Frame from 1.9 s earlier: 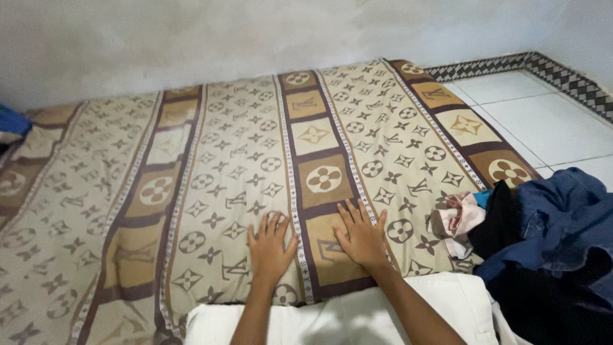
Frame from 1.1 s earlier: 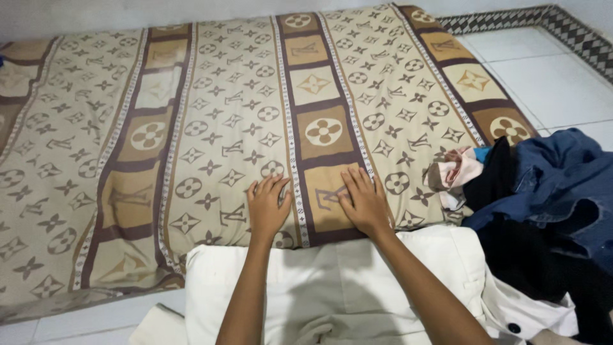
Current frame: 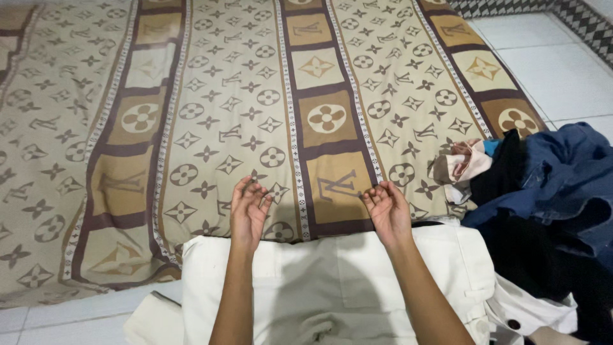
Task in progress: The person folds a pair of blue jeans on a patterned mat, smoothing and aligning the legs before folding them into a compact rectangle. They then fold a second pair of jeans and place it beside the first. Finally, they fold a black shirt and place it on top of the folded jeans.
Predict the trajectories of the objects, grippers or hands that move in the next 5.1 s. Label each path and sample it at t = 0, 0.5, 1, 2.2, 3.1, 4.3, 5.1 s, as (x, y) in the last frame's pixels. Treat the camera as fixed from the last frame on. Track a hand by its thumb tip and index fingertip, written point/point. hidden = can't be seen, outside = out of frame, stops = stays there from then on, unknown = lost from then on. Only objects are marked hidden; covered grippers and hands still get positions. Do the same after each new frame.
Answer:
blue jeans: (565, 172) (565, 172) (565, 172) (565, 172) (425, 87) (386, 177) (371, 172)
left hand: (251, 200)/(249, 187) (309, 198)/(302, 167) (336, 274)/(338, 229) (597, 249)/outside (365, 108)/(335, 87) (241, 151)/(250, 138) (296, 141)/(296, 136)
right hand: (393, 186)/(385, 189) (368, 203)/(374, 156) (437, 262)/(421, 191) (589, 249)/outside (488, 196)/(570, 133) (324, 160)/(309, 151) (428, 122)/(442, 118)

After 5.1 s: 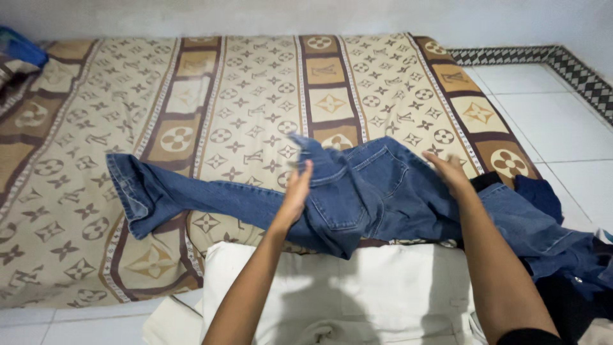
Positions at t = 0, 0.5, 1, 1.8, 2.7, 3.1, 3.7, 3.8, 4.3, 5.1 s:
blue jeans: (374, 196) (336, 182) (340, 155) (335, 211) (327, 188) (324, 178) (282, 172) (287, 162) (272, 138) (261, 135)
left hand: (311, 161)/(310, 158) (262, 123)/(274, 118) (225, 102)/(240, 97) (344, 169)/(329, 134) (242, 123)/(231, 126) (205, 111)/(190, 118) (128, 109)/(117, 114) (136, 99)/(118, 105) (159, 94)/(129, 98) (183, 171)/(170, 169)
right hand: (425, 154)/(439, 152) (394, 121)/(362, 134) (429, 111)/(417, 96) (358, 155)/(352, 137) (504, 216)/(507, 209) (552, 177)/(546, 164) (558, 142)/(555, 139) (564, 119)/(562, 118) (456, 89)/(463, 91) (336, 169)/(334, 167)

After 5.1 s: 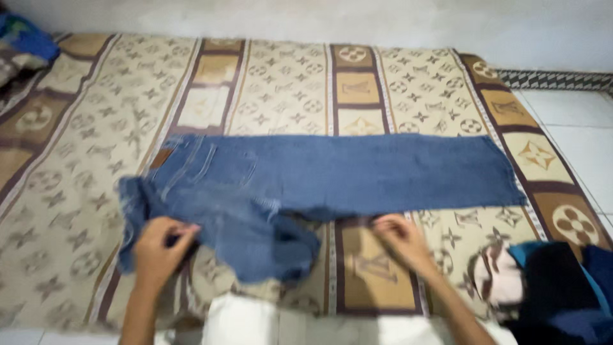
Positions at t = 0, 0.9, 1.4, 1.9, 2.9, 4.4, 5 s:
blue jeans: (292, 187) (317, 234) (342, 235) (361, 233) (344, 200) (335, 219) (332, 215)
left hand: (197, 231)/(181, 228) (321, 303)/(307, 294) (481, 285)/(490, 284) (408, 297)/(399, 293) (353, 228)/(356, 220) (185, 232)/(190, 238) (232, 222)/(244, 210)
right hand: (380, 230)/(377, 224) (394, 240)/(370, 234) outside outside outside (559, 247)/(574, 236) (587, 265)/(575, 257)

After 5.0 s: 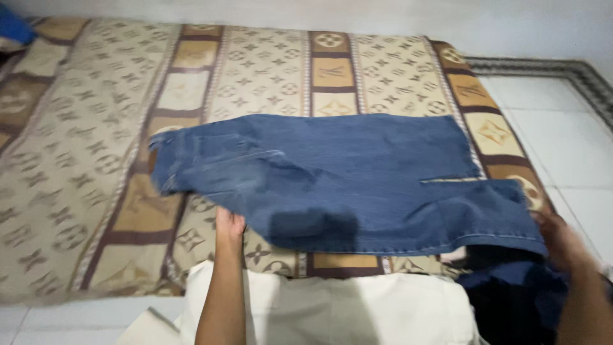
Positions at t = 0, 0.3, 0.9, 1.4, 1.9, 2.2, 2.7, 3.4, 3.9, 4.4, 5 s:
blue jeans: (316, 182) (328, 188) (324, 212) (314, 197) (317, 157) (303, 145) (298, 137) (309, 181) (558, 253) stops
bundle of teal, beige and dark clothes: (532, 307) (532, 307) (532, 307) (532, 307) (532, 307) (532, 307) (532, 307) (532, 307) (532, 307) (532, 307) outside
left hand: (226, 185)/(237, 176) (242, 169)/(242, 170) (158, 223)/(120, 238) (154, 232)/(117, 234) (188, 139)/(165, 151) (176, 108)/(163, 116) (191, 110)/(160, 99) (145, 203)/(124, 212) (219, 210)/(197, 180) (571, 320)/(584, 257) outside
right hand: (534, 223)/(527, 219) (553, 261)/(516, 278) (575, 263)/(549, 267) (531, 225)/(545, 220) (472, 133)/(477, 144) (480, 121)/(484, 121) (489, 134)/(500, 135) (534, 224)/(550, 220) (498, 246)/(518, 231) outside outside

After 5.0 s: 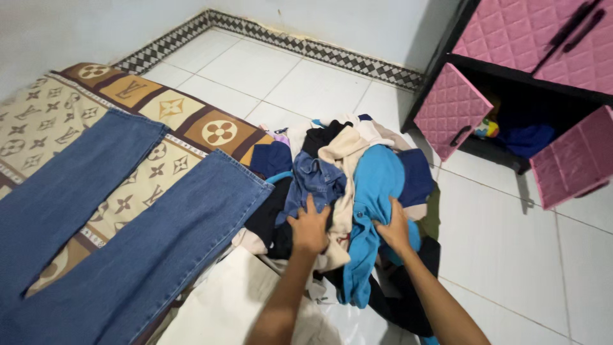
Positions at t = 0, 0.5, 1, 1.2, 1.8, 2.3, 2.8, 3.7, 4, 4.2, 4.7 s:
blue jeans: (86, 240) (86, 240) (86, 240) (86, 240) (86, 240) (86, 240) outside outside outside outside outside
bundle of teal, beige and dark clothes: (350, 196) (370, 196) (414, 183) (404, 206) outside stops
left hand: (323, 233)/(327, 203) (322, 192)/(317, 175) (269, 132)/(265, 123) (293, 154)/(284, 143) (237, 224)/(235, 204) outside outside outside outside outside outside
right hand: (373, 220)/(391, 194) (433, 174)/(429, 160) (512, 149)/(520, 135) (506, 159)/(513, 141) (378, 181)/(381, 169) (237, 178)/(240, 170) (268, 181)/(281, 174) (284, 161)/(287, 147) (270, 151)/(267, 136) (256, 152)/(251, 141) (196, 91)/(196, 89)

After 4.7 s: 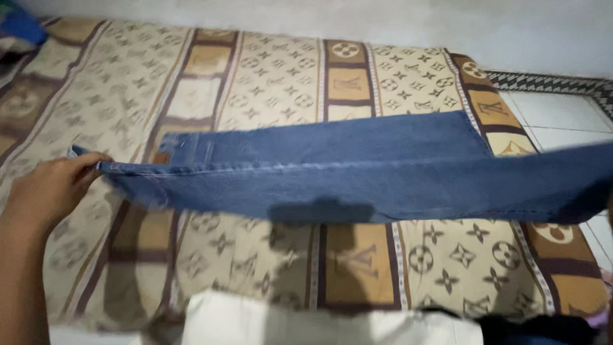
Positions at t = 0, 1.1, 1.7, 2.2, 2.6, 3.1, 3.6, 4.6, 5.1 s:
blue jeans: (330, 177) (307, 154) (319, 150) (306, 242) (307, 250) (302, 239) (319, 246) stops
left hand: (102, 175)/(107, 164) (155, 149)/(136, 159) (132, 135)/(125, 149) (118, 205)/(94, 208) (114, 198)/(102, 206) (119, 184)/(109, 187) (314, 243)/(312, 216) (315, 249)/(311, 224) (318, 250)/(313, 225)
right hand: (610, 164)/(607, 159) (458, 118)/(477, 128) (529, 132)/(541, 150) (521, 217)/(534, 224) (516, 186)/(517, 199) (509, 184)/(522, 190) (312, 243)/(315, 217) (490, 232)/(508, 212) (336, 245)/(346, 216)

